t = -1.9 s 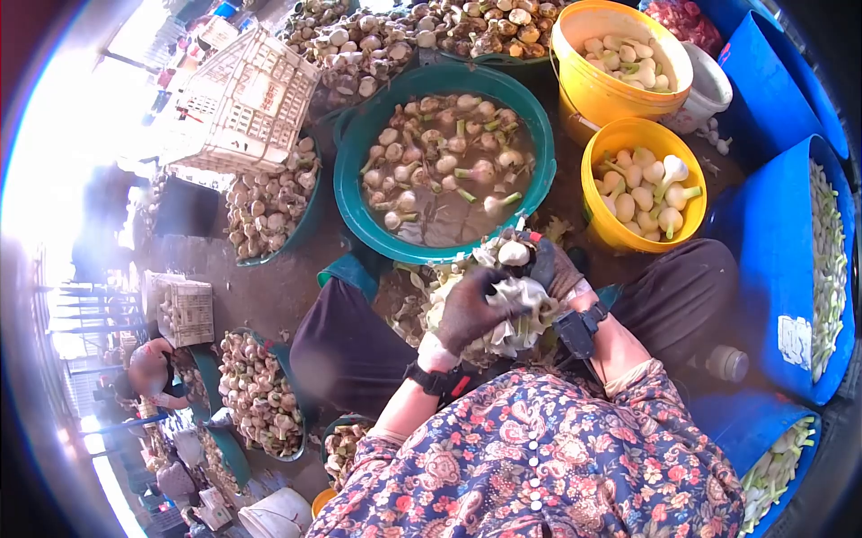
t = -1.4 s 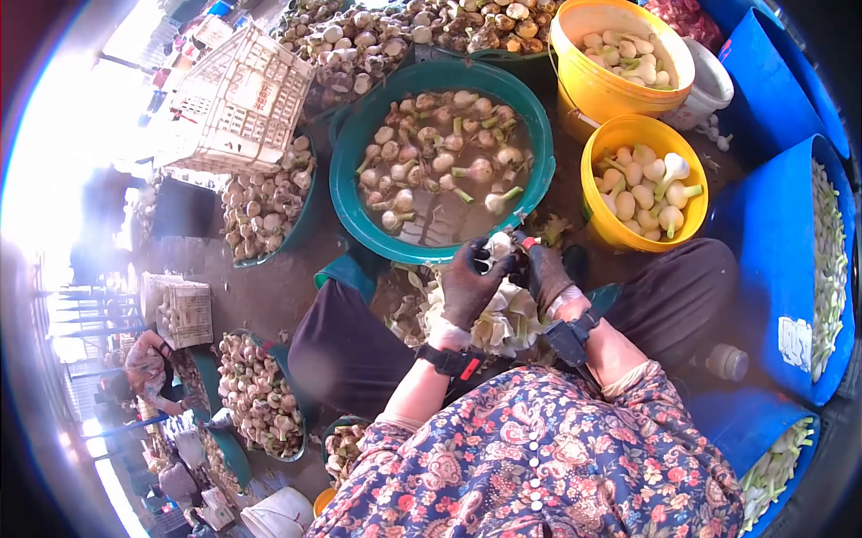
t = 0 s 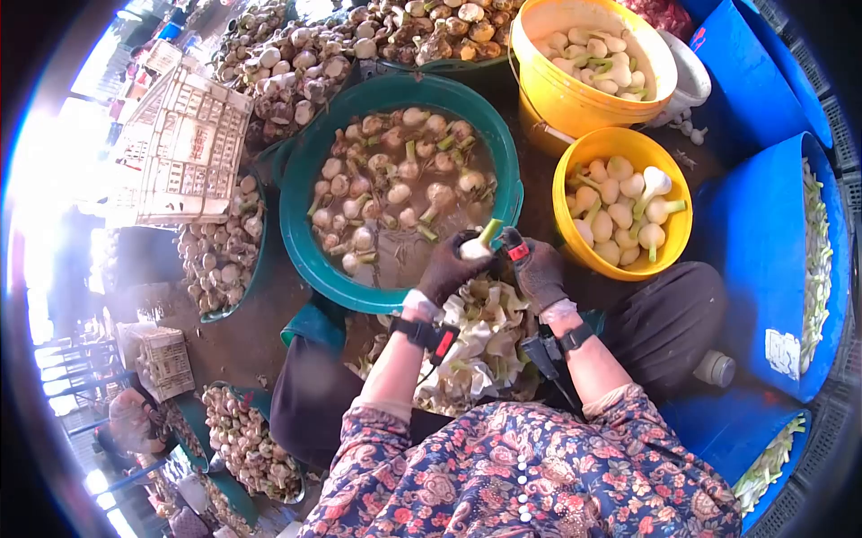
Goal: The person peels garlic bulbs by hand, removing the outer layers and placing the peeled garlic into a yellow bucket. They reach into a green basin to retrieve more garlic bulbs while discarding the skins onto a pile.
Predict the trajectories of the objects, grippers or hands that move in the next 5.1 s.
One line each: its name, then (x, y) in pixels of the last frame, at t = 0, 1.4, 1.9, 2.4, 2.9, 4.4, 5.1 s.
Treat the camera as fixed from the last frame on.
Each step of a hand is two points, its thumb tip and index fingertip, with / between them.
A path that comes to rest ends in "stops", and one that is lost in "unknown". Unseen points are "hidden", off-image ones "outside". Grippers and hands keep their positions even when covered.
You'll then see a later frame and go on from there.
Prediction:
garlic bulb with green stem: (474, 249) (469, 308) (508, 274) (483, 285) (491, 279) hidden hidden
garlic bulb with green stem: (439, 195) (439, 195) (439, 195) (439, 195) (439, 195) (445, 253) (469, 315)
left hand: (494, 260)/(481, 237) (449, 315)/(449, 301) (452, 400)/(448, 384) (475, 294)/(470, 285) (450, 309)/(440, 295) (458, 262)/(454, 253) (490, 322)/(478, 287)
right hand: (506, 239)/(511, 250) (473, 329)/(468, 290) (522, 255)/(511, 265) (498, 267)/(497, 271) (512, 264)/(494, 265) (487, 259)/(490, 268) (493, 278)/(479, 299)

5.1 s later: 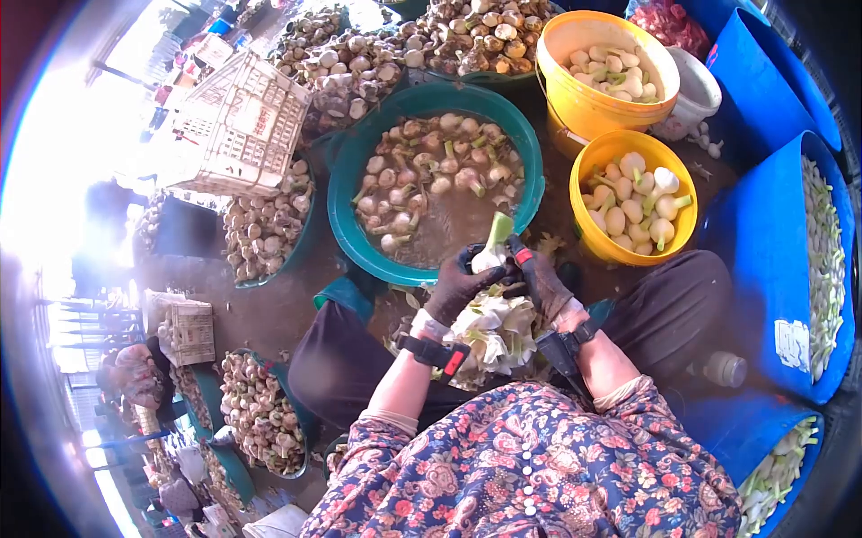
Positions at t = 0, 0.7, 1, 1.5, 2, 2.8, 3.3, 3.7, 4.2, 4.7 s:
garlic bulb with green stem: (488, 261) (487, 270) (481, 269) (510, 255) (515, 251) hidden hidden hidden hidden hidden
left hand: (507, 277)/(498, 251) (471, 281)/(474, 271) (468, 276)/(472, 267) (475, 331)/(459, 300) (481, 325)/(477, 319) (423, 253)/(414, 239) (504, 277)/(493, 256) (506, 290)/(493, 273) (501, 282)/(498, 260) (497, 285)/(492, 278)
right hand: (512, 242)/(499, 263) (496, 283)/(483, 255) (490, 276)/(486, 259) (520, 240)/(512, 247) (532, 240)/(519, 251) (545, 175)/(524, 191) (500, 248)/(512, 257) (506, 255)/(513, 266) (523, 240)/(498, 273) (498, 271)/(503, 266)

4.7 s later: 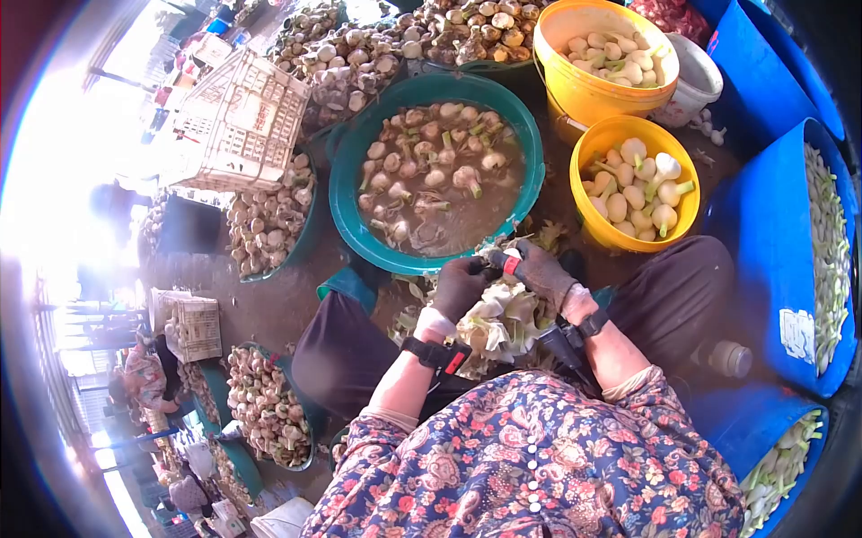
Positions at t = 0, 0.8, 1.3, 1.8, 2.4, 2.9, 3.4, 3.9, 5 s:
garlic bulb with green stem: (496, 261) (479, 249) (488, 262) (487, 269) (496, 254) (491, 253) (497, 263) (500, 271) (543, 219)
left hand: (498, 272)/(493, 265) (464, 263)/(472, 258) (474, 284)/(475, 276) (467, 272)/(471, 264) (480, 290)/(470, 278) (473, 264)/(466, 247) (488, 282)/(485, 276) (487, 273)/(485, 256) (449, 309)/(439, 296)
right hand: (498, 257)/(504, 253) (504, 253)/(501, 232) (499, 250)/(500, 244) (503, 247)/(494, 244) (506, 233)/(505, 232) (499, 244)/(502, 236) (512, 234)/(509, 242) (503, 245)/(501, 249) (570, 196)/(552, 200)

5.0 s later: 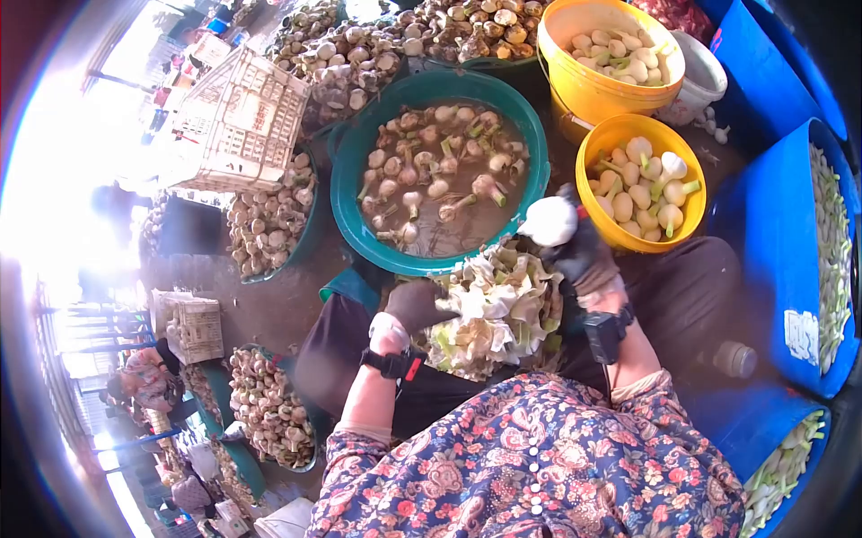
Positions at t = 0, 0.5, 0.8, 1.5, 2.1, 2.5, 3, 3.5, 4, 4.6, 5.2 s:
garlic bulb with green stem: (447, 211) (460, 202) (493, 229) (512, 285) (505, 273) (493, 280) (505, 265) (573, 185) hidden hidden hidden
garlic bulb with green stem: (482, 186) (482, 186) (482, 186) (482, 186) (482, 186) (482, 186) (482, 186) (482, 186) (504, 198) (499, 250) (501, 249)
left hand: (454, 311)/(444, 298) (479, 216)/(466, 214) (491, 220)/(506, 227) (523, 287)/(510, 255) (511, 277)/(486, 234) (482, 268)/(485, 262) (473, 278)/(481, 276) (462, 263)/(448, 245) (516, 210)/(504, 189) (509, 262)/(507, 236) (504, 254)/(499, 244)
right hand: (577, 197)/(559, 201) (547, 204)/(527, 226) (522, 220)/(538, 209) (507, 253)/(515, 259) (506, 277)/(499, 261) (503, 292)/(495, 258) (530, 234)/(526, 242) (609, 190)/(579, 186) (546, 208)/(537, 224) (520, 234)/(516, 249) (506, 244)/(502, 242)

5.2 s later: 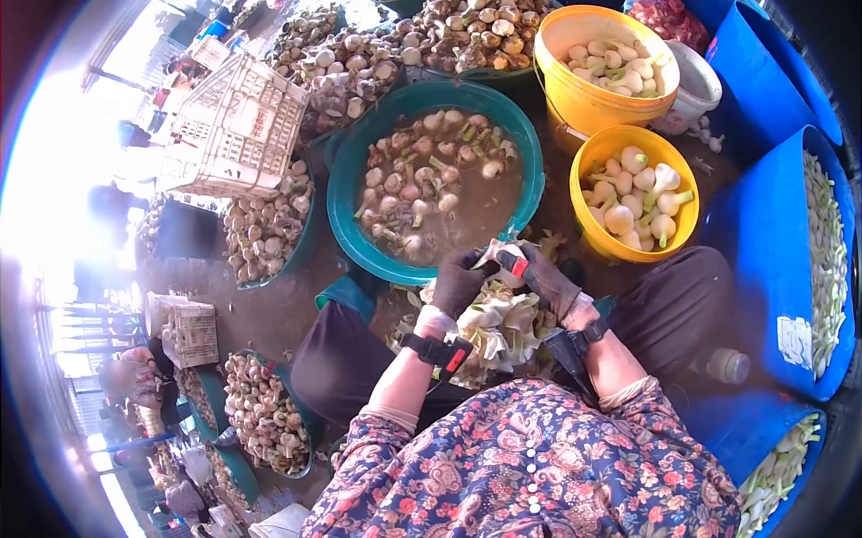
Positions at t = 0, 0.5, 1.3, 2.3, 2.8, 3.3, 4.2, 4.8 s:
garlic bulb with green stem: (496, 260) (477, 259) (517, 231) (501, 248) (514, 241) (611, 198) (649, 208) (649, 208)
garlic bulb with green stem: (447, 202) (447, 202) (447, 202) (447, 202) (447, 202) (447, 202) (493, 254) (497, 274)
left hand: (499, 265)/(493, 255) (472, 267)/(463, 241) (450, 295)/(451, 277) (458, 252)/(466, 243) (492, 218)/(496, 217) (478, 239)/(479, 236) (512, 271)/(498, 240) (491, 278)/(492, 256)
right hand: (501, 255)/(497, 253) (501, 274)/(491, 254) (528, 253)/(518, 230) (530, 232)/(519, 230) (535, 219)/(526, 216) (584, 196)/(557, 182) (510, 236)/(511, 247) (503, 249)/(498, 264)

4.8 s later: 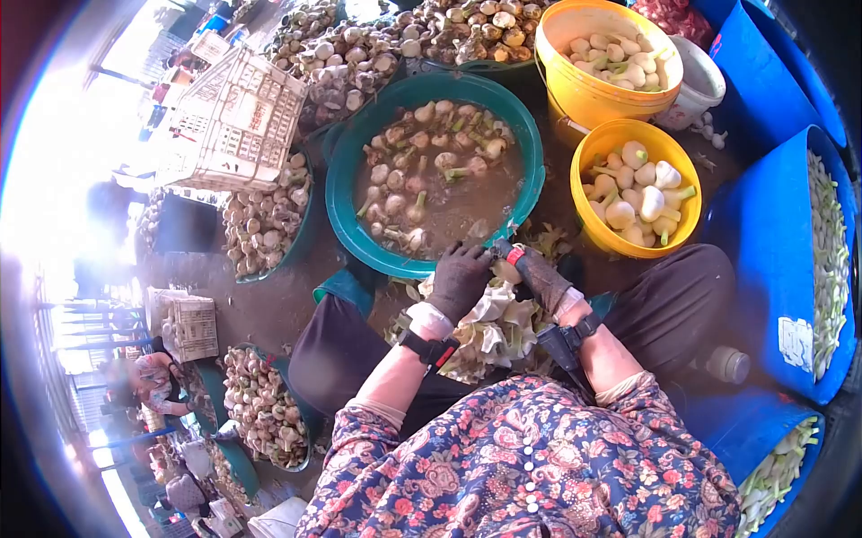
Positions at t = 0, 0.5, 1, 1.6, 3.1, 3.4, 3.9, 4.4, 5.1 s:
garlic bulb with green stem: (496, 268) (485, 256) (515, 249) (505, 238) hidden hidden hidden hidden hidden
garlic bulb with green stem: (416, 238) (416, 238) (416, 238) (416, 238) (492, 261) (485, 267) (495, 267) (481, 257) (488, 275)
left hand: (489, 272)/(491, 249) (468, 267)/(468, 254) (447, 291)/(448, 274) (501, 255)/(486, 247) (500, 285)/(491, 247) (494, 290)/(487, 259) (492, 278)/(483, 252) (459, 262)/(472, 262) (464, 268)/(468, 263)
right hand: (502, 243)/(497, 258) (494, 279)/(488, 233) (535, 220)/(531, 243) (530, 221)/(520, 237) (495, 240)/(507, 253) (502, 246)/(500, 258) (503, 248)/(496, 259) (504, 260)/(492, 245) (497, 259)/(494, 252)

